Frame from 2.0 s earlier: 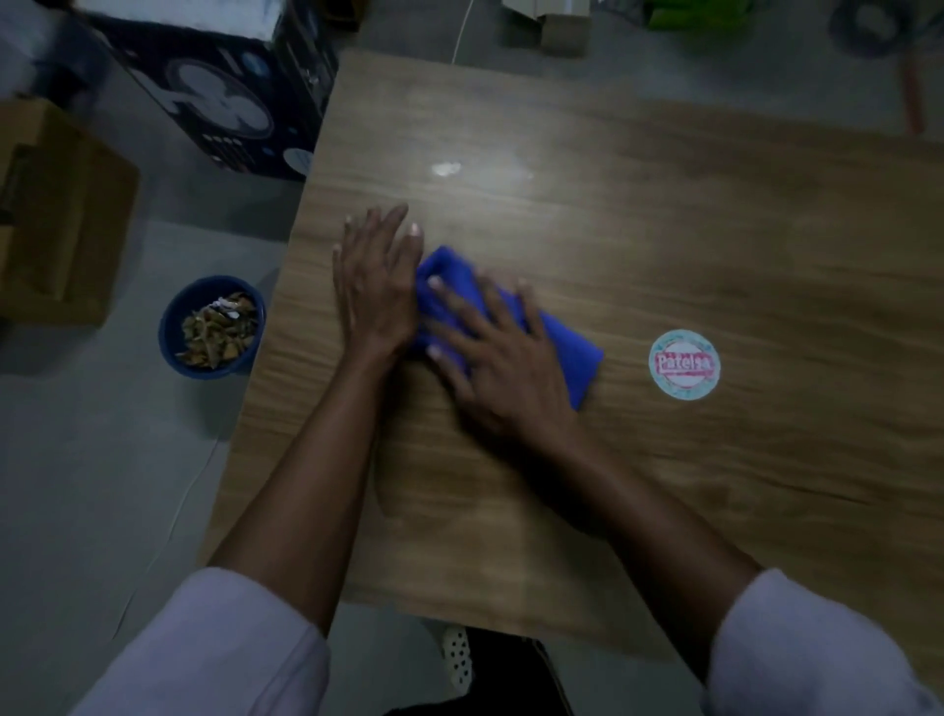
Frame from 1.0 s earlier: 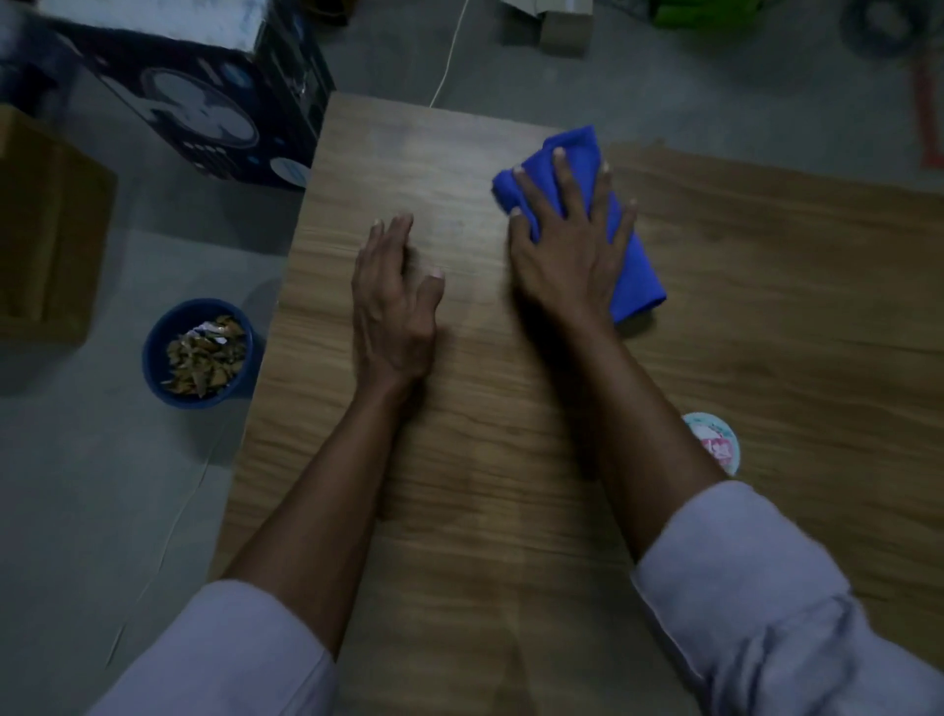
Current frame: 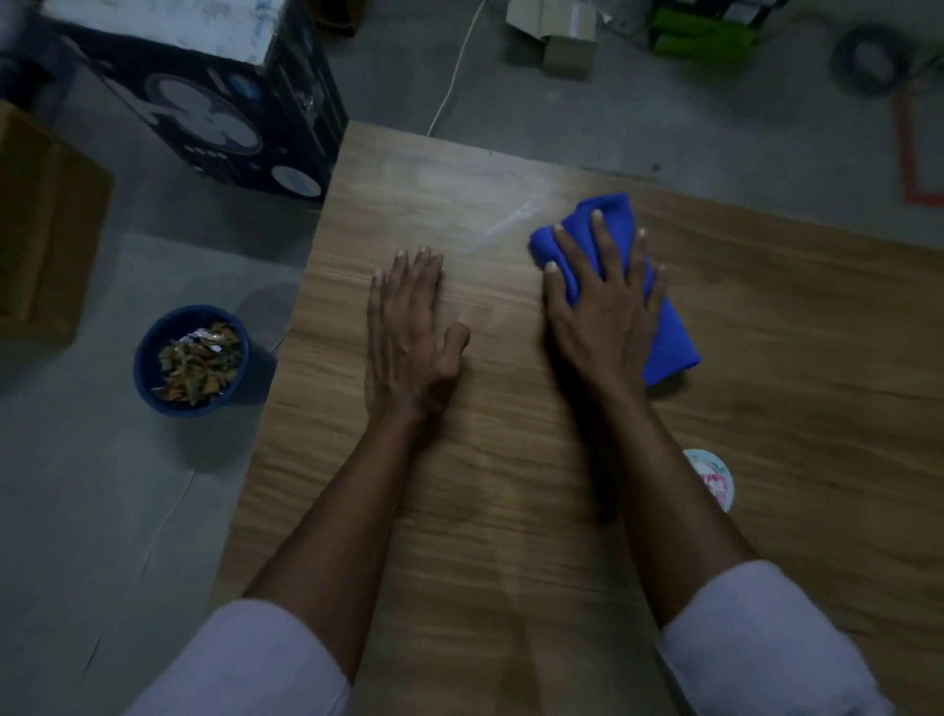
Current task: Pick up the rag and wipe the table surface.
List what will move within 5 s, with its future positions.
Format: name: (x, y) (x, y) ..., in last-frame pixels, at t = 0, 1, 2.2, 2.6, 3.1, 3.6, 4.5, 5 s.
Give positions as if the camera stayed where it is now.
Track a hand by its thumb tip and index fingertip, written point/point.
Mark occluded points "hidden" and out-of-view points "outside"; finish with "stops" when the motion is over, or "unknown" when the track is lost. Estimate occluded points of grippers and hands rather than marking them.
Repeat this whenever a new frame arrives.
blue cloth rag: (614, 289) (495, 229) (394, 186) (379, 199) (661, 252) (691, 254) (539, 448) (596, 465)
left hand: (459, 319)/(432, 255) (452, 307)/(417, 249) (431, 300)/(397, 258) (393, 295)/(370, 267) (457, 318)/(436, 284) (541, 338)/(533, 298) (488, 479)/(471, 421) (428, 609)/(417, 540)
right hand: (556, 271)/(570, 231) (440, 243)/(423, 208) (338, 210)/(318, 175) (323, 223)/(300, 184) (609, 226)/(620, 188) (640, 231)/(632, 197) (506, 520)/(478, 471) (538, 485)/(522, 440)

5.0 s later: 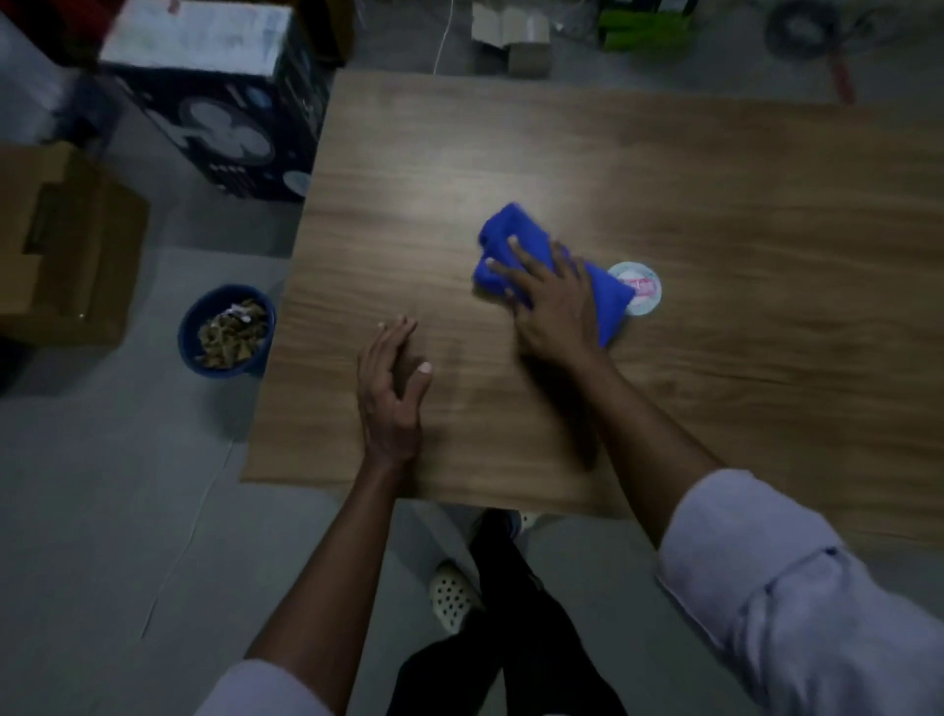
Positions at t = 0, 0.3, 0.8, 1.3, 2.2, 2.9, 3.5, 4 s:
blue cloth rag: (550, 276) (492, 407) (463, 447) (522, 436) (366, 380) (463, 165) (419, 185) (475, 130)
left hand: (426, 362)/(415, 326) (419, 376)/(411, 340) (406, 439)/(399, 401) (383, 463)/(368, 419) (349, 406)/(341, 359) (365, 190)/(360, 168) (373, 170)/(350, 153) (390, 178)/(365, 156)
right hand: (508, 300)/(492, 268) (504, 426)/(466, 391) (445, 492)/(410, 457) (483, 470)/(472, 409) (395, 376)/(383, 357) (480, 173)/(486, 154) (418, 225)/(386, 189) (462, 154)/(445, 129)

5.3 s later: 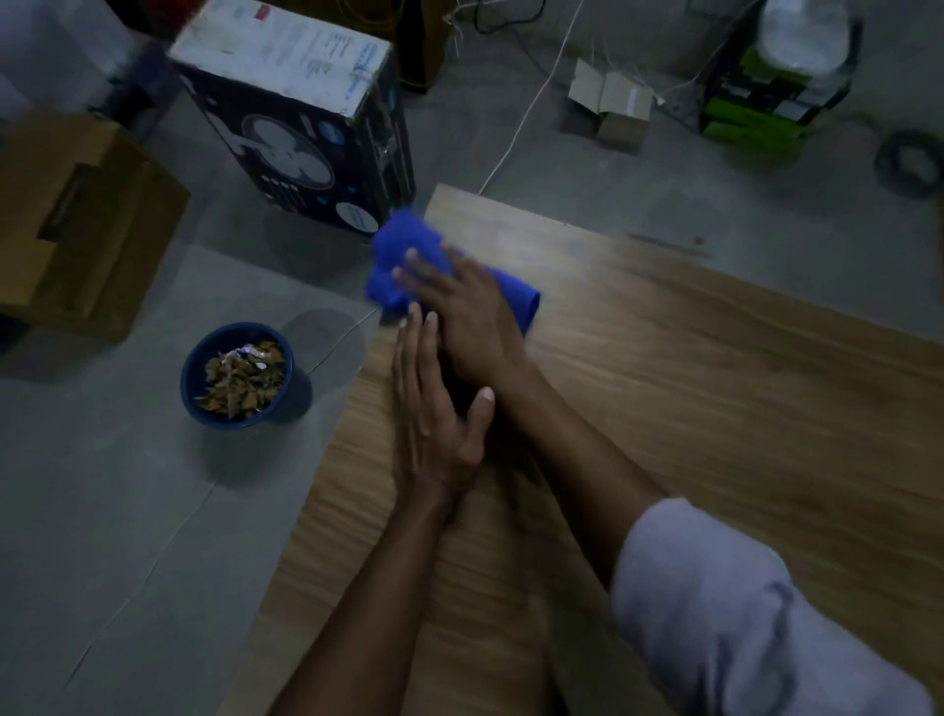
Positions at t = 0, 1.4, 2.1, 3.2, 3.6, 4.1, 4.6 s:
blue cloth rag: (450, 281) (599, 297) (598, 303) (546, 316) (553, 335) (569, 346) (564, 356)
left hand: (486, 372)/(427, 317) (499, 385)/(453, 323) (497, 387)/(454, 323) (493, 388)/(454, 325) (495, 390)/(454, 327) (509, 408)/(480, 332) (510, 413)/(478, 331)
right hand: (433, 290)/(427, 254) (530, 324)/(585, 270) (540, 323)/(589, 274) (552, 360)/(526, 309) (531, 366)/(521, 334) (547, 347)/(547, 328) (541, 375)/(541, 357)

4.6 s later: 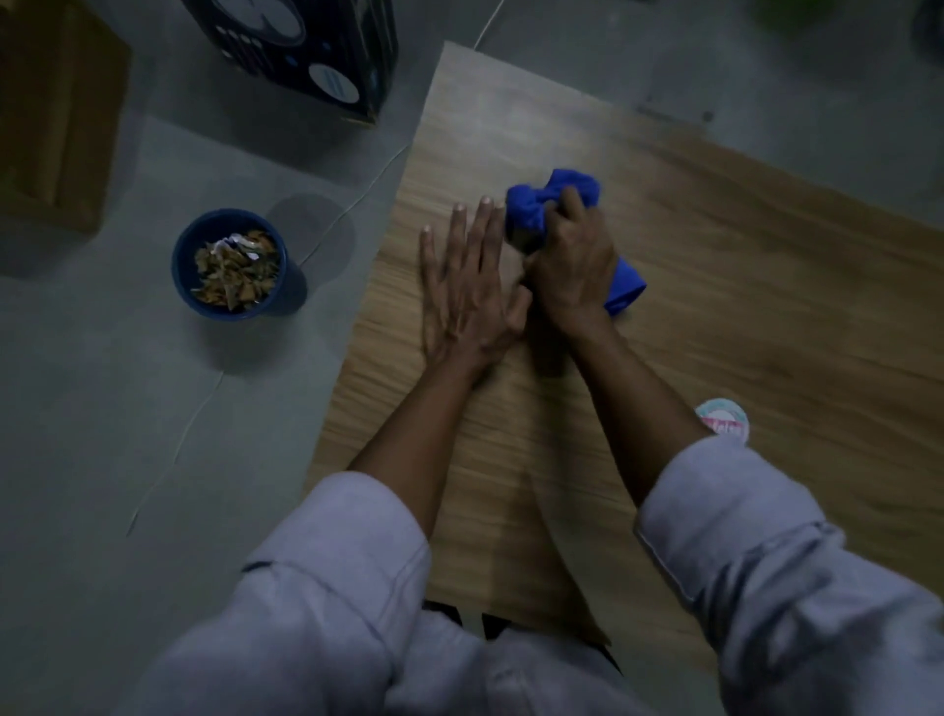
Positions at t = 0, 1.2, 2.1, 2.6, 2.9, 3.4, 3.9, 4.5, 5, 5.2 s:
blue cloth rag: (571, 236) (597, 273) (594, 229) (566, 214) (571, 134) (681, 155) (545, 97) (456, 149) (391, 322) (449, 196)
left hand: (520, 291)/(490, 210) (503, 296)/(492, 215) (500, 271)/(476, 211) (453, 142)/(435, 100) (465, 156)/(436, 106) (476, 153)/(448, 108) (463, 152)/(442, 120) (438, 254)/(431, 212) (414, 363)/(374, 299) (419, 384)/(374, 325)
right hand: (549, 255)/(549, 239) (577, 279)/(577, 255) (561, 231)/(587, 189) (533, 239)/(542, 180) (535, 118)/(570, 74) (651, 136)/(686, 108) (516, 118)/(519, 65) (449, 185)/(419, 135) (385, 366)/(364, 339) (437, 223)/(406, 161)

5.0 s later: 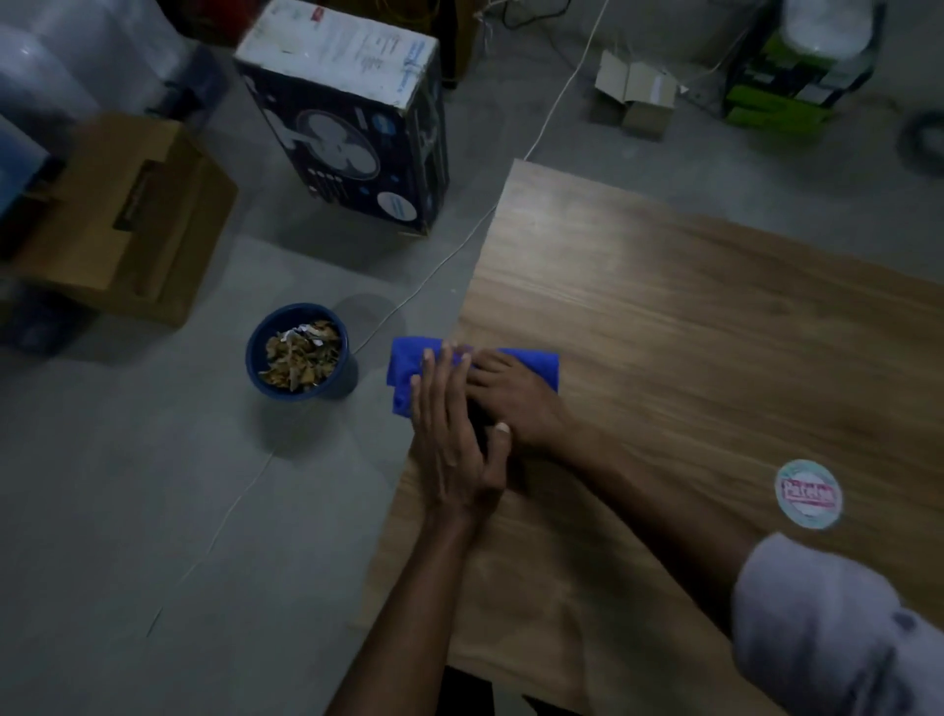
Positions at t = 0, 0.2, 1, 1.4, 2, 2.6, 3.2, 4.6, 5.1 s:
blue cloth rag: (469, 378) (522, 270) (573, 314) (451, 556) (426, 670) (467, 563) (595, 633) (493, 393) (564, 222)
left hand: (498, 409)/(460, 353) (499, 432)/(458, 377) (470, 525)/(433, 477) (477, 582)/(422, 518) (399, 696)/(368, 622) (420, 690)/(406, 633) (384, 686)/(380, 637) (499, 435)/(437, 404) (541, 364)/(490, 320)
right hand: (464, 418)/(442, 395) (511, 293)/(487, 243) (536, 325)/(549, 276) (452, 619)/(406, 568) (424, 656)/(414, 645) (434, 594)/(434, 544) (552, 630)/(570, 585) (480, 441)/(457, 397) (528, 240)/(522, 205)

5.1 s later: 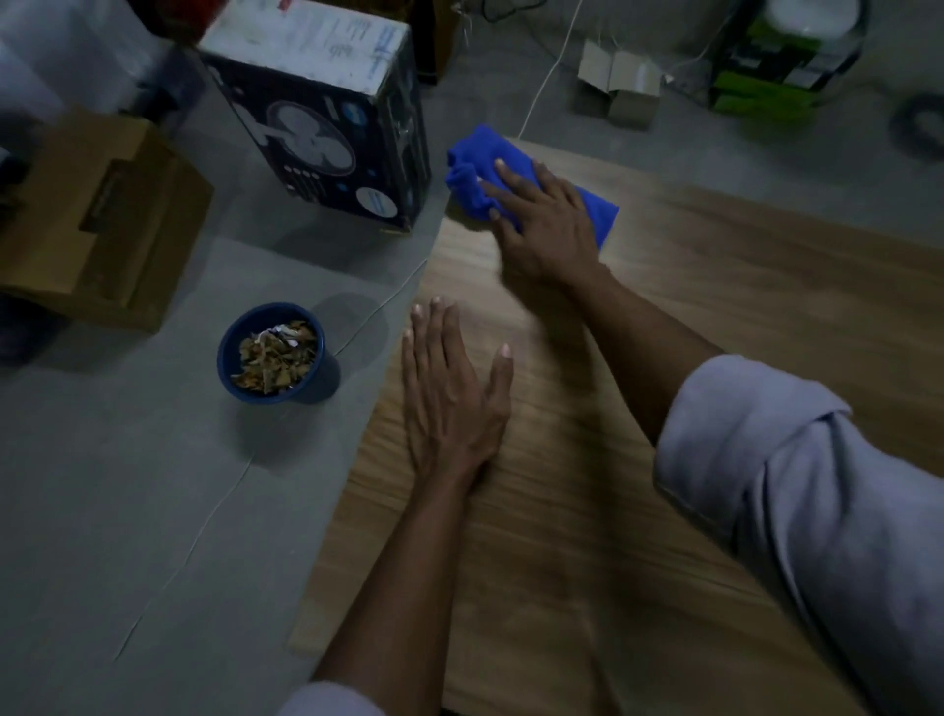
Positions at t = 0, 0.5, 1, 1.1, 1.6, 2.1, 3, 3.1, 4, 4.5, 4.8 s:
blue cloth rag: (528, 192) (483, 271) (529, 147) (576, 165) (589, 214) (794, 291) (827, 432) (688, 398) (487, 607) (703, 702) (426, 613)
left hand: (503, 346)/(448, 301) (528, 313)/(489, 262) (546, 210)/(500, 174) (552, 216)/(507, 181) (558, 218)/(523, 181) (579, 266)/(562, 214) (576, 402)/(540, 338) (576, 397)/(536, 333) (442, 591)/(402, 520) (425, 679)/(408, 578) (396, 655)/(381, 551)
right hand: (489, 213)/(483, 176) (478, 318)/(465, 282) (519, 162)/(520, 138) (539, 183)/(540, 148) (544, 240)/(552, 202) (743, 284)/(775, 251) (769, 409)/(810, 378) (633, 400)/(653, 353) (429, 660)/(435, 582) (632, 669)/(682, 625) (366, 664)/(368, 591)

